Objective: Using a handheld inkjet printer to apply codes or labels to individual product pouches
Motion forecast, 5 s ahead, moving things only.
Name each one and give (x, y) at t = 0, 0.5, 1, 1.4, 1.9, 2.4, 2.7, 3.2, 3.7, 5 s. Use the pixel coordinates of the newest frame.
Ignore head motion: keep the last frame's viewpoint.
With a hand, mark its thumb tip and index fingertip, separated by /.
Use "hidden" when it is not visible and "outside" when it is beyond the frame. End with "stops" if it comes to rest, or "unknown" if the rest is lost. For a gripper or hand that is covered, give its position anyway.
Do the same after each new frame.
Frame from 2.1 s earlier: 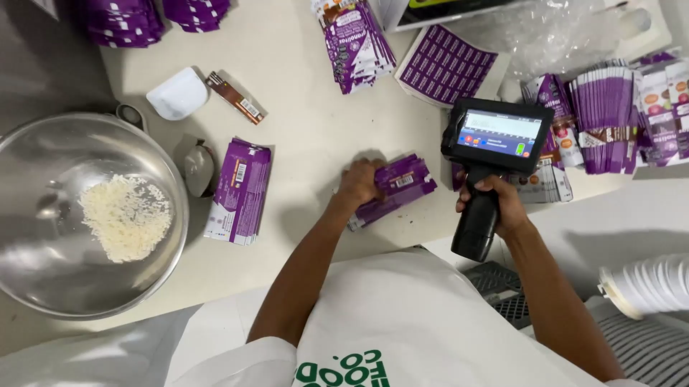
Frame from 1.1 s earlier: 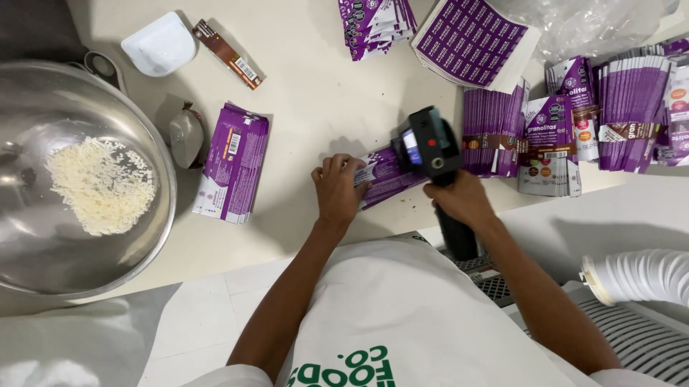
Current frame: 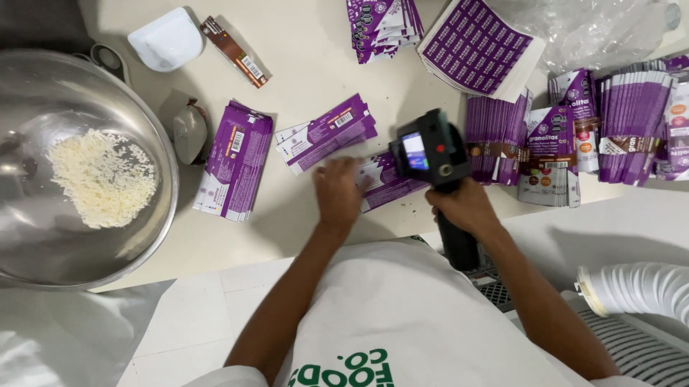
black handheld inkjet printer: (439, 170) (475, 159) (452, 161) (428, 175) (461, 162) (461, 160) (439, 173) (464, 166) (458, 163) (456, 160)
purple and white pouch: (379, 170) (371, 146) (338, 119) hidden hidden hidden hidden hidden hidden hidden
purple and white pouch: hidden hidden (390, 166) (343, 127) hidden hidden hidden hidden hidden hidden
purple and white pouch: hidden hidden hidden (374, 172) (360, 140) (338, 132) hidden hidden hidden hidden
purple and white pouch: hidden hidden hidden hidden hidden (390, 167) (334, 128) hidden hidden hidden
purple and white pouch: hidden hidden hidden hidden hidden hidden (379, 173) (371, 146) (340, 128) hidden
left hand: (375, 172)/(362, 163) (349, 159)/(335, 157) (366, 175)/(363, 168) (375, 183)/(367, 174) (339, 158)/(331, 147) (369, 185)/(363, 179) (365, 178)/(358, 167) (342, 162)/(332, 150) (366, 177)/(360, 172) (355, 170)/(350, 168)
right hand: (419, 200)/(431, 210) (451, 185)/(460, 194) (433, 190)/(444, 196) (419, 205)/(427, 210) (443, 193)/(450, 203) (447, 193)/(453, 199) (425, 204)/(433, 211) (445, 197)/(453, 206) (440, 197)/(450, 204) (437, 191)/(446, 200)

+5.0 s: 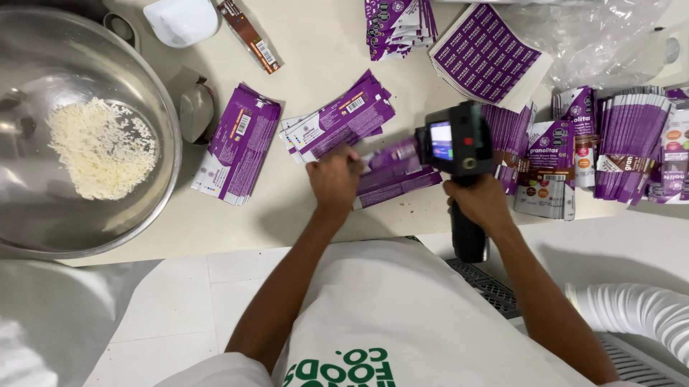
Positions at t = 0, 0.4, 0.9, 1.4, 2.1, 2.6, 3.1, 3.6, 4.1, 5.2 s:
black handheld inkjet printer: (461, 161) (424, 175) (430, 172) (451, 165) (489, 156) (436, 169) (463, 156) (432, 164) (419, 170) (438, 164)
purple and white pouch: (388, 158) (348, 128) hidden hidden hidden hidden hidden hidden hidden hidden
purple and white pouch: hidden (373, 170) (347, 130) hidden hidden hidden hidden hidden hidden hidden
purple and white pouch: hidden hidden (379, 169) (358, 125) (348, 119) hidden hidden hidden hidden hidden
purple and white pouch: hidden hidden hidden hidden hidden (381, 167) (380, 149) (348, 132) hidden hidden
left hand: (358, 164)/(354, 162) (371, 180)/(364, 172) (372, 173)/(363, 162) (354, 148)/(346, 134) (367, 170)/(365, 162) (368, 174)/(360, 156) (350, 152)/(345, 154) (371, 174)/(364, 173) (368, 178)/(358, 168) (375, 163)/(368, 152)
right hand: (439, 190)/(447, 200) (415, 204)/(422, 212) (418, 202)/(425, 207) (428, 193)/(437, 202) (467, 186)/(470, 192) (424, 200)/(431, 205) (440, 187)/(449, 194) (419, 196)/(430, 199) (412, 197)/(419, 204) (420, 194)/(428, 199)

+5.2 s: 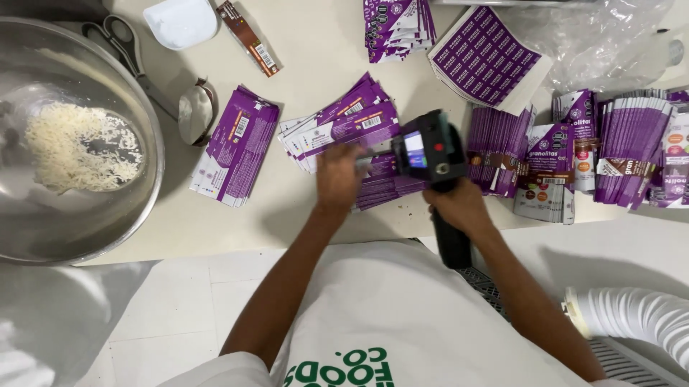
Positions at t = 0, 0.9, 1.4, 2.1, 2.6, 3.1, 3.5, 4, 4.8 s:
black handheld inkjet printer: (436, 168) (476, 182) (461, 192) (445, 166) (415, 175) (436, 171) (455, 167) (429, 173) (458, 157)
fanned pile of purple pouches: (338, 123) (347, 125) (327, 94) (329, 102) stops
purple and white pouch: hidden (384, 170) (384, 170) (387, 163) (342, 130) hidden hidden hidden hidden
purple and white pouch: hidden hidden hidden hidden hidden (377, 169) (388, 165) (343, 129) hidden
left hand: (374, 166)/(366, 155) (358, 157)/(328, 97) (333, 112)/(311, 64) (361, 164)/(359, 157) (368, 176)/(363, 164) (365, 160)/(354, 156) (366, 178)/(360, 173) (368, 178)/(359, 171) (355, 159)/(349, 162)
right hand: (418, 198)/(426, 203) (441, 207)/(454, 213) (432, 218)/(441, 229) (423, 193)/(431, 203) (405, 200)/(412, 207) (420, 201)/(427, 207) (434, 197)/(442, 207) (417, 202)/(424, 208) (437, 187)/(446, 195)

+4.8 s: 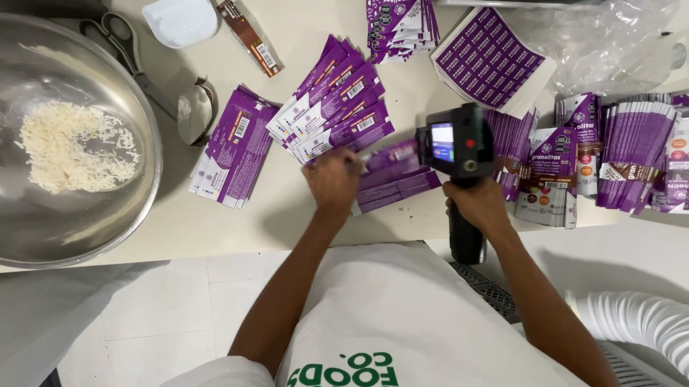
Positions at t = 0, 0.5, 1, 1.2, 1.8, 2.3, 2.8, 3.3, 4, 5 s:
black handheld inkjet printer: (461, 161) (429, 171) (423, 182) (432, 180) (426, 181) (426, 181) (455, 174) (455, 168) (463, 169) (479, 166)
purple and white pouch: (388, 158) (345, 132) hidden hidden hidden hidden hidden hidden hidden hidden
purple and white pouch: hidden hidden hidden hidden hidden (372, 175) (359, 135) (346, 134) hidden hidden
purple and white pouch: hidden hidden hidden hidden hidden hidden (384, 174) (388, 165) (353, 142) hidden
left hand: (356, 162)/(350, 164) (366, 179)/(361, 168) (373, 188)/(363, 179) (370, 189)/(362, 180) (367, 188)/(358, 179) (376, 183)/(363, 172) (338, 159)/(325, 137) (358, 173)/(356, 172) (364, 185)/(359, 176) (365, 187)/(360, 176)
right hand: (440, 191)/(448, 200) (416, 199)/(425, 207) (412, 210)/(422, 217) (418, 209)/(426, 213) (414, 208)/(423, 215) (410, 210)/(421, 216) (433, 202)/(443, 213) (435, 198)/(446, 207) (441, 199)/(449, 205) (453, 194)/(464, 203)

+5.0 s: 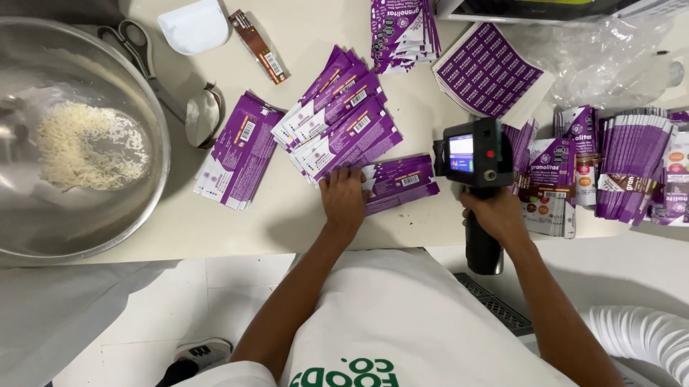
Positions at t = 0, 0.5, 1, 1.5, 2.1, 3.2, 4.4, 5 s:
black handheld inkjet printer: (477, 172) (417, 189) (446, 180) (472, 176) (499, 189) (460, 180) (449, 171) (422, 181)
fanned pile of purple pouches: (336, 115) (336, 115) (336, 115) (336, 115) (339, 114) (325, 93) stops
purple and white pouch: hidden (370, 180) (354, 146) (351, 146) hidden hidden hidden hidden
purple and white pouch: hidden hidden hidden hidden hidden hidden (388, 173) (349, 133)
left hand: (365, 192)/(360, 181) (368, 192)/(362, 182) (350, 165)/(344, 154) (366, 184)/(363, 175) (370, 157)/(361, 131) (340, 148)/(330, 137) (366, 175)/(361, 168) (368, 184)/(362, 173)
right hand: (451, 199)/(462, 208) (408, 218)/(418, 224) (426, 210)/(435, 214) (451, 204)/(455, 207) (476, 218)/(476, 215) (438, 207)/(444, 216) (430, 199)/(437, 204) (412, 209)/(418, 218)

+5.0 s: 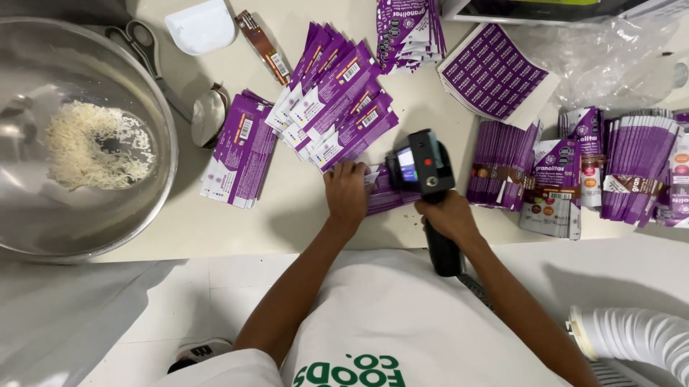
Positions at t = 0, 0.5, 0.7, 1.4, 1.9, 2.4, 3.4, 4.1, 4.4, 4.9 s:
black handheld inkjet printer: (426, 181) (427, 180) (419, 184) (415, 180) (468, 172) (449, 174) (457, 177) (467, 175) (419, 182) (450, 179)
purple and white pouch: hidden hidden hidden (372, 175) (371, 141) (362, 136) hidden hidden hidden hidden
purple and white pouch: hidden hidden hidden hidden hidden hidden (385, 174) (369, 139) (359, 139) hidden
purple and white pouch: hidden hidden hidden hidden hidden hidden hidden (387, 174) (387, 174) (367, 131)
left hand: (372, 184)/(366, 173) (375, 183)/(369, 170) (373, 187)/(366, 175) (376, 179)/(369, 165) (337, 149)/(328, 130) (369, 183)/(362, 169) (342, 149)/(334, 130) (343, 149)/(336, 135) (375, 182)/(369, 169) (358, 157)/(349, 144)
right hand: (417, 209)/(423, 219) (413, 206)/(421, 211) (408, 212)/(416, 217) (406, 202)/(415, 206) (447, 198)/(452, 205) (428, 200)/(437, 210) (437, 205)/(444, 213) (444, 203)/(453, 207) (409, 206)/(417, 211) (430, 203)/(438, 210)

